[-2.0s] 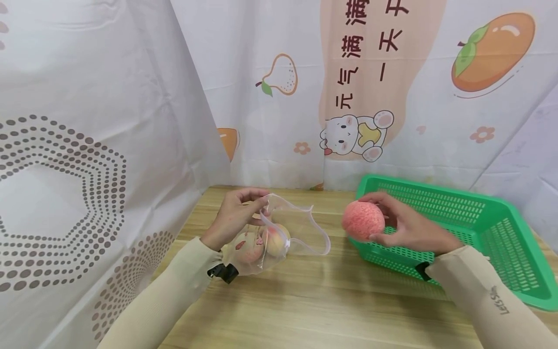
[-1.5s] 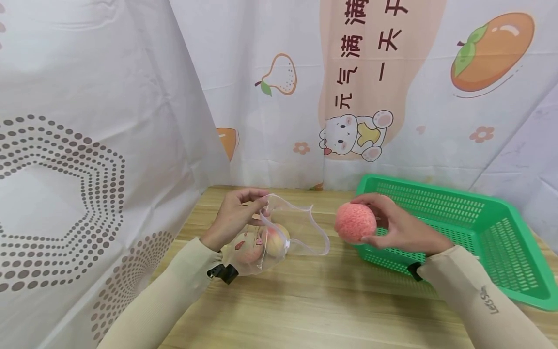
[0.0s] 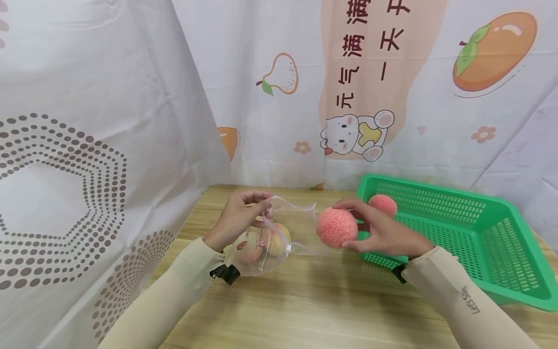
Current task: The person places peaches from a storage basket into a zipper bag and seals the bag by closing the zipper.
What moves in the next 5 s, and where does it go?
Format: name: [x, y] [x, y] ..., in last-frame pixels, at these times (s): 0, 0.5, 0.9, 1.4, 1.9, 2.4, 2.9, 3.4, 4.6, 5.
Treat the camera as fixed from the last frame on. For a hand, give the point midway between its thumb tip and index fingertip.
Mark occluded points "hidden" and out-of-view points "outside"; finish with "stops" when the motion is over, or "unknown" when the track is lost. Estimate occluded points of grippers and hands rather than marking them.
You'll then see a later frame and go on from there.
clear zipper bag: [275, 238] [274, 238] [274, 237] [274, 237] [274, 237] [274, 240] [275, 240] [274, 239] [269, 230] [266, 230]
pink peach: [337, 228] [330, 230] [324, 230] [320, 231] [308, 230] [297, 246] [297, 246] [297, 246] [295, 235] [291, 231]
left hand: [270, 201] [271, 202] [271, 201] [270, 201] [269, 200] [267, 199] [268, 198] [266, 198] [247, 174] [246, 173]
right hand: [336, 230] [329, 231] [323, 231] [317, 234] [313, 230] [323, 224] [330, 224] [335, 222] [373, 211] [387, 204]

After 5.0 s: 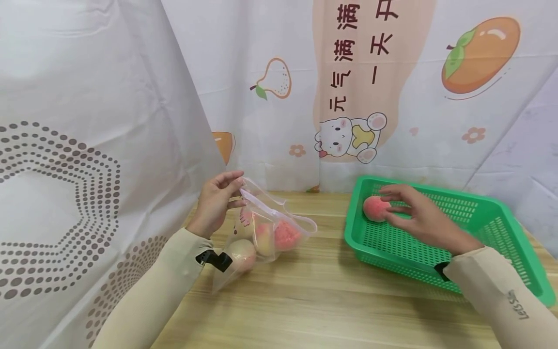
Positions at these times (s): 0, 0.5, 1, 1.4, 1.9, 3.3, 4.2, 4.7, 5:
clear zipper bag: [261, 234] [261, 233] [261, 234] [263, 233] [263, 232] [265, 243] [270, 248] [274, 251] [275, 251]
pink peach: [286, 234] [286, 236] [286, 238] [288, 236] [288, 236] [289, 246] [294, 250] [297, 253] [298, 257]
left hand: [240, 177] [240, 177] [241, 175] [242, 175] [243, 176] [256, 194] [265, 205] [270, 211] [272, 213]
right hand: [381, 205] [389, 201] [393, 198] [385, 200] [375, 208] [371, 210] [375, 213] [374, 208] [376, 204]

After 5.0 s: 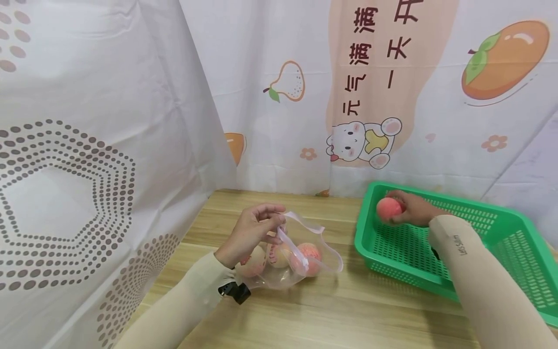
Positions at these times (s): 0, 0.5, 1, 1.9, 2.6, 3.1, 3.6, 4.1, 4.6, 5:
clear zipper bag: [284, 255] [286, 257] [288, 258] [291, 264] stops
pink and cream peach: [390, 209] [395, 207] [400, 205] [401, 206] [394, 210] [393, 209] [389, 215] [378, 224] [373, 230] [368, 236]
left hand: [283, 216] [286, 220] [288, 221] [297, 228] stops
right hand: [388, 211] [392, 208] [398, 205] [401, 206] [391, 211] [392, 211] [388, 217] [377, 226] [371, 233] [366, 239]

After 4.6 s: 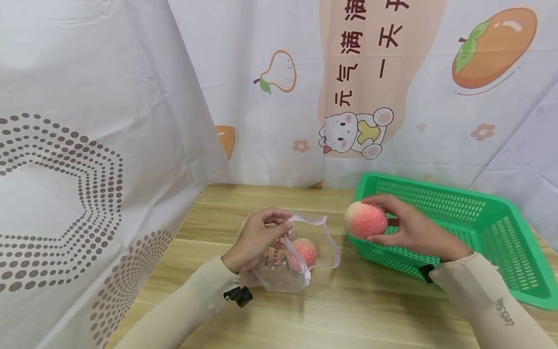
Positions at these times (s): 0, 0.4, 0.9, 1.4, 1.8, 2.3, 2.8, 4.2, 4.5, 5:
pink and cream peach: [366, 221] [361, 227] [351, 232] [343, 240] [335, 244] [331, 246] [325, 248] [305, 252] [307, 254] [318, 264]
left hand: [291, 223] [291, 223] [289, 222] [289, 222] [289, 221] [289, 221] [288, 221] [283, 216] stops
right hand: [364, 224] [360, 230] [351, 236] [340, 245] [331, 248] [327, 251] [321, 252] [313, 253] [316, 252] [324, 246]

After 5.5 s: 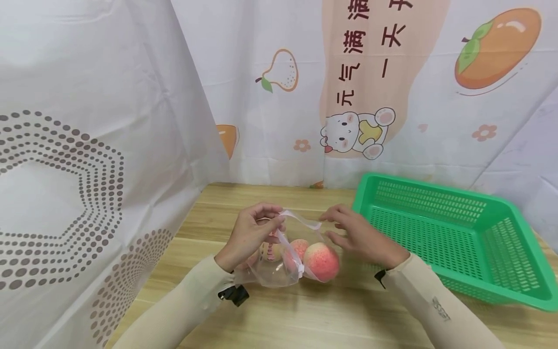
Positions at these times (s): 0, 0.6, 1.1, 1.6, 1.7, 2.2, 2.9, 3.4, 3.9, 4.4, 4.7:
pink and cream peach: [321, 262] [321, 262] [321, 262] [321, 262] [321, 262] [315, 274] [313, 282] stops
left hand: [282, 217] [282, 218] [281, 219] [282, 221] [282, 223] [287, 230] [295, 239] [290, 246] [297, 294] [298, 314] [294, 308]

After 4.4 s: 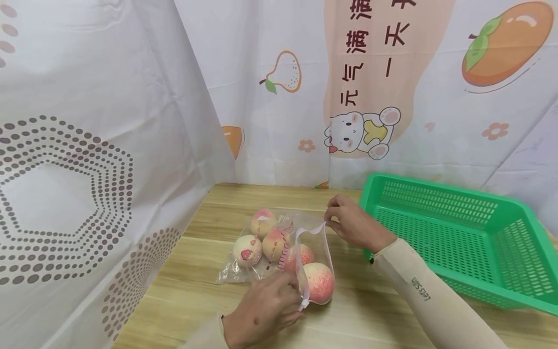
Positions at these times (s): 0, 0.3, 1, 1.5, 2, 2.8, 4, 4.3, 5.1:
clear zipper bag: [279, 253] [279, 253] [283, 245] [278, 228] [272, 216] [273, 202] [274, 198] [273, 200] [274, 206]
pink peach: [300, 259] [300, 259] [287, 251] [276, 246] [272, 233] [274, 207] [269, 205] [251, 215] [253, 216]
pink and cream peach: [316, 283] [316, 283] [304, 258] [288, 239] [279, 220] [280, 184] [276, 178] [274, 200] [276, 206]
left hand: [300, 314] [296, 307] [267, 270] [241, 241] [223, 222] [210, 195] [217, 182] [218, 184] [220, 196]
right hand: [324, 226] [324, 226] [323, 217] [321, 204] [322, 193] [324, 172] [314, 163] [313, 166] [312, 177]

